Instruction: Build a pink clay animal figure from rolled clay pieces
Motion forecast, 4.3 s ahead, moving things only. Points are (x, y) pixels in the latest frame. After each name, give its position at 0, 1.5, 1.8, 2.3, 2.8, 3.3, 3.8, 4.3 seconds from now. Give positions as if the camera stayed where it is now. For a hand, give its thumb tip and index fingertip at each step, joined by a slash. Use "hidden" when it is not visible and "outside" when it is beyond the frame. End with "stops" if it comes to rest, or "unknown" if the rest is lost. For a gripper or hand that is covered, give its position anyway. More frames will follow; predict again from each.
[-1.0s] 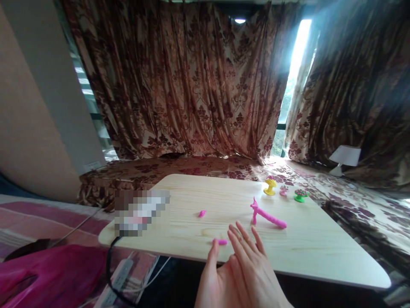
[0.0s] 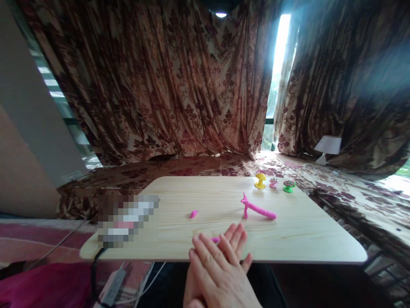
short pink clay roll: hidden hidden hidden hidden (230, 273) (245, 267) hidden hidden

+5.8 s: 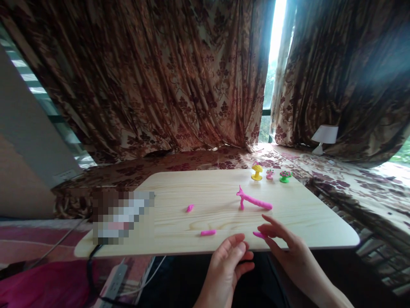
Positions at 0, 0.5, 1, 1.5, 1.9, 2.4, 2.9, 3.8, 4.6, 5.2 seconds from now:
pink clay animal figure: (254, 201) (254, 201) (254, 201) (253, 200) (247, 197) (226, 206) (224, 209) (220, 211) (235, 194) (238, 193)
short pink clay roll: (259, 234) (252, 245) (252, 247) (237, 238) (229, 237) (225, 239) (222, 238) (216, 238) (234, 209) (241, 207)
left hand: (244, 242)/(244, 236) (251, 244)/(251, 243) (253, 244)/(252, 246) (238, 237)/(237, 232) (230, 232)/(231, 226) (234, 238)/(232, 234) (229, 236)/(228, 236) (226, 235)/(229, 235) (218, 233)/(218, 223) (201, 230)/(205, 224)
right hand: (269, 238)/(263, 216) (257, 254)/(248, 244) (258, 258)/(249, 243) (260, 206)/(257, 201) (251, 206)/(247, 208) (235, 220)/(228, 220) (232, 223)/(223, 220) (228, 226)/(219, 223) (238, 205)/(236, 207) (242, 198)/(243, 203)

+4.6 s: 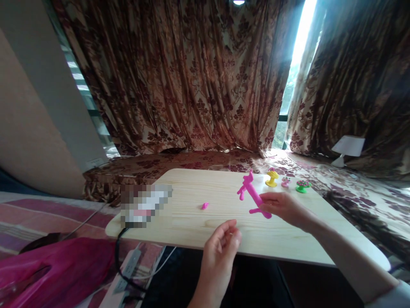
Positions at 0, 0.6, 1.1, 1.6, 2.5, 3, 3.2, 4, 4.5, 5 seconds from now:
pink clay animal figure: (256, 196) (257, 196) (256, 208) stops
short pink clay roll: (255, 210) (259, 210) (256, 219) stops
short pink clay roll: (222, 231) (222, 231) (224, 230) (243, 238) (248, 242) (253, 247) (253, 246) (256, 251) (252, 249) (244, 246)
left hand: (241, 231)/(238, 222) (219, 227)/(222, 222) (223, 230)/(228, 231) (235, 234)/(243, 232) (246, 241)/(245, 237) (249, 244)/(251, 244) (249, 244)/(251, 242) (249, 246)/(253, 248) (248, 247)/(248, 246) (240, 241)/(244, 233)
right hand: (259, 207)/(255, 209) (261, 201)/(260, 207) (263, 207)/(259, 208) (252, 241)/(248, 240) (252, 248)/(247, 243) (254, 251)/(247, 245) (254, 251)/(246, 244) (254, 257)/(245, 247) (255, 258)/(248, 241) (250, 252)/(242, 230)

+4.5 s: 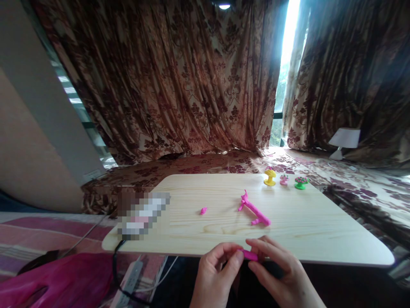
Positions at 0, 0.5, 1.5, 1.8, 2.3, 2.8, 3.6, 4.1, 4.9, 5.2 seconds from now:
short pink clay roll: (249, 255) (241, 252) (242, 243) (236, 235) (232, 241) (233, 243) (234, 244) (236, 242) (238, 242) (237, 245)
left hand: (245, 253)/(245, 251) (238, 246)/(241, 238) (245, 244)/(251, 236) (236, 239)/(237, 229) (230, 245)/(235, 245) (229, 248)/(234, 247) (230, 248)/(235, 246) (234, 244)/(239, 244) (233, 244)/(235, 234) (234, 248)/(238, 243)
right hand: (253, 264)/(244, 247) (248, 258)/(238, 236) (252, 248)/(241, 232) (243, 238)/(233, 230) (235, 237)/(230, 239) (237, 242)/(230, 244) (238, 241)/(230, 243) (239, 249)/(232, 240) (242, 248)/(233, 240) (243, 246)/(236, 243)

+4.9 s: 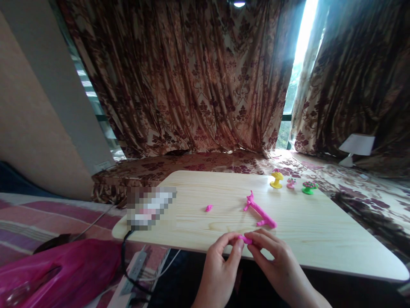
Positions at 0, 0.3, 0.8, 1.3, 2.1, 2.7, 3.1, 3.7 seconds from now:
short pink clay roll: (246, 240) (245, 244) (251, 237) (244, 242) (249, 240) (259, 258) stops
left hand: (241, 242)/(243, 233) (242, 246)/(246, 242) (235, 248)/(237, 237) (233, 249)/(239, 244) (239, 253)/(241, 237) (246, 263)/(254, 252) (247, 265)/(256, 256) (257, 261)/(260, 267)
right hand: (250, 247)/(241, 238) (252, 245)/(244, 242) (251, 237)/(247, 241) (250, 242)/(243, 247) (250, 243)/(246, 240) (263, 266)/(254, 260) (265, 266)/(257, 251) (267, 272)/(257, 257)

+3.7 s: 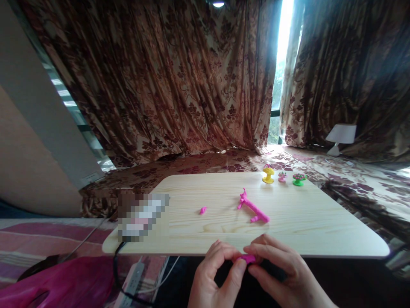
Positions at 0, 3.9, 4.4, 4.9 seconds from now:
short pink clay roll: (247, 258) hidden hidden (219, 171)

